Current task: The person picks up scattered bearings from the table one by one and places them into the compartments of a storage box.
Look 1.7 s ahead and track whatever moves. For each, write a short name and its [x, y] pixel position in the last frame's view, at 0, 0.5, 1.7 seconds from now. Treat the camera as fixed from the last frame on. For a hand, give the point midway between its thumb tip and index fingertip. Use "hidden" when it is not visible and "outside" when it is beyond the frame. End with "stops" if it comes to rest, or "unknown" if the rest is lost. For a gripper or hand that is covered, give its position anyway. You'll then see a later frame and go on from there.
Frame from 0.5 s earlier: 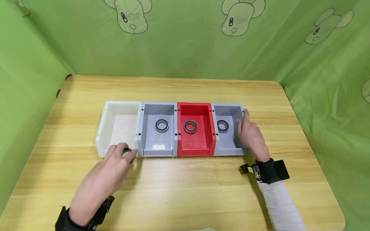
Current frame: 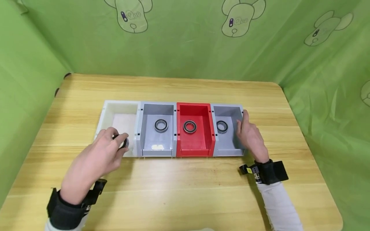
black and silver ring bearing: [121, 142] [123, 129] [127, 123]
left hand: [130, 143] [128, 133] [131, 127]

